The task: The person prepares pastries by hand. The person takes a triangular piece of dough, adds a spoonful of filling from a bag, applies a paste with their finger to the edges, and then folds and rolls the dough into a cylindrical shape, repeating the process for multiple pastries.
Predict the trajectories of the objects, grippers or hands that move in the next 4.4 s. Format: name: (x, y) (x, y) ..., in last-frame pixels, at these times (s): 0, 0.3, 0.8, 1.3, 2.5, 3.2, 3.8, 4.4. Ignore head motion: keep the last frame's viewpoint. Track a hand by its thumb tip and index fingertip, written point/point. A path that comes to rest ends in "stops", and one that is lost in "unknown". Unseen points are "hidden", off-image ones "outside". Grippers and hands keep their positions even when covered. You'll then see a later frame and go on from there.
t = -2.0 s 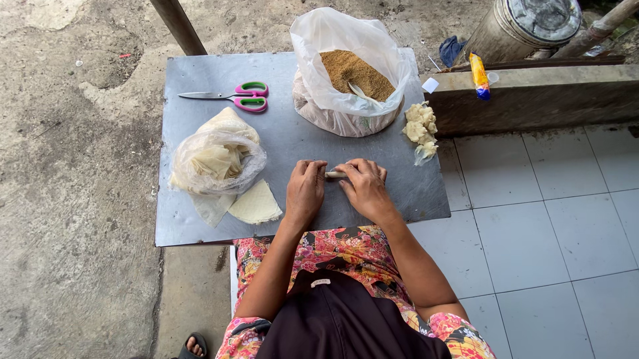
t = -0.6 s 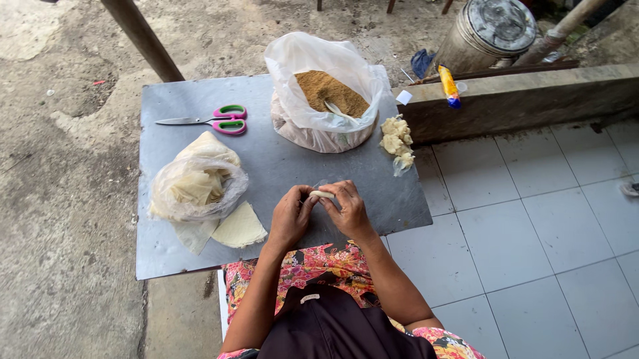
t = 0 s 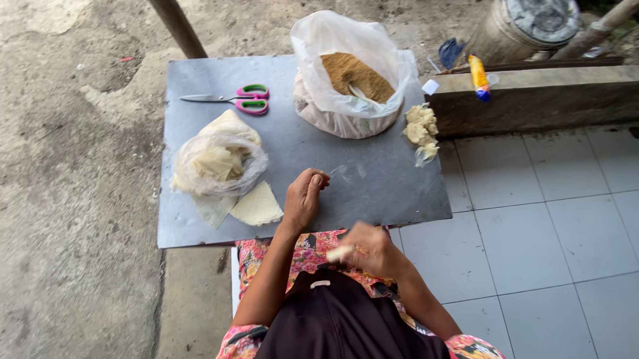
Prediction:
triangular dough wrapper: (258, 205) (258, 205) (258, 205) (259, 202) (275, 194) (347, 195) (350, 188) (351, 188)
left hand: (318, 175)/(325, 178) (297, 188)/(300, 188) (273, 220)/(260, 208) (267, 220)/(260, 210) (269, 220)/(246, 195) (328, 212)/(329, 188) (329, 207)/(333, 197) (330, 210)/(333, 200)
right hand: (341, 255)/(340, 246) (326, 230)/(330, 221) (322, 255)/(317, 244) (325, 252)/(314, 237) (298, 186)/(294, 187) (356, 210)/(354, 205) (360, 200)/(357, 191) (363, 195)/(364, 184)

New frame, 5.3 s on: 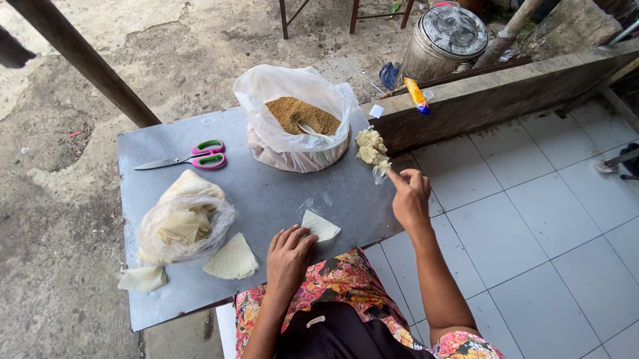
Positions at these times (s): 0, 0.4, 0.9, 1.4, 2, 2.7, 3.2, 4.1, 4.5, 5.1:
white plastic spoon: (310, 131) (310, 131) (310, 131) (310, 131) (310, 131) (310, 131) (310, 131) (323, 124) (329, 126) (338, 205)
right hand: (402, 188)/(388, 171) (385, 181)/(375, 171) (350, 217)/(329, 211) (334, 224)/(317, 214) (338, 224)/(321, 217) (406, 200)/(393, 184) (402, 188)/(390, 186) (333, 134)/(331, 129) (343, 129)/(343, 127) (360, 208)/(356, 204)

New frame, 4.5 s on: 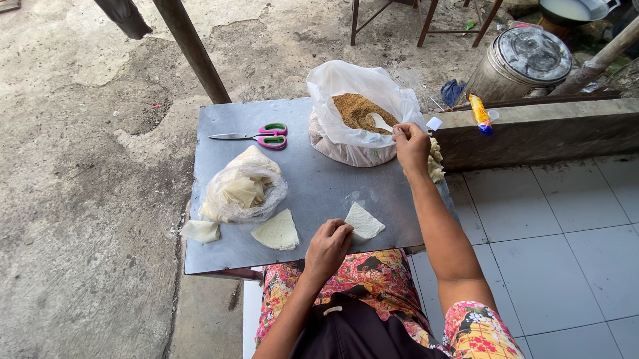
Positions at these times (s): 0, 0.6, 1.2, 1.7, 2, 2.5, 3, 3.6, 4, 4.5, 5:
white plastic spoon: (382, 124) (380, 200) (369, 225) (395, 143) (370, 110) (372, 126) stops
left hand: (351, 234)/(349, 227) (345, 236)/(345, 227) (340, 235)/(338, 220) (341, 233)/(338, 222) (345, 233)/(342, 223) (347, 235)/(344, 225) (352, 235)/(348, 225) (355, 236)/(353, 225) stops
right hand: (396, 129)/(396, 127) (401, 207)/(397, 202) (392, 233)/(388, 229) (411, 162)/(412, 157) (381, 127)/(381, 117) (394, 176)/(393, 167) (381, 234)/(379, 224) (372, 232)/(368, 227) (368, 238)/(365, 231) stops

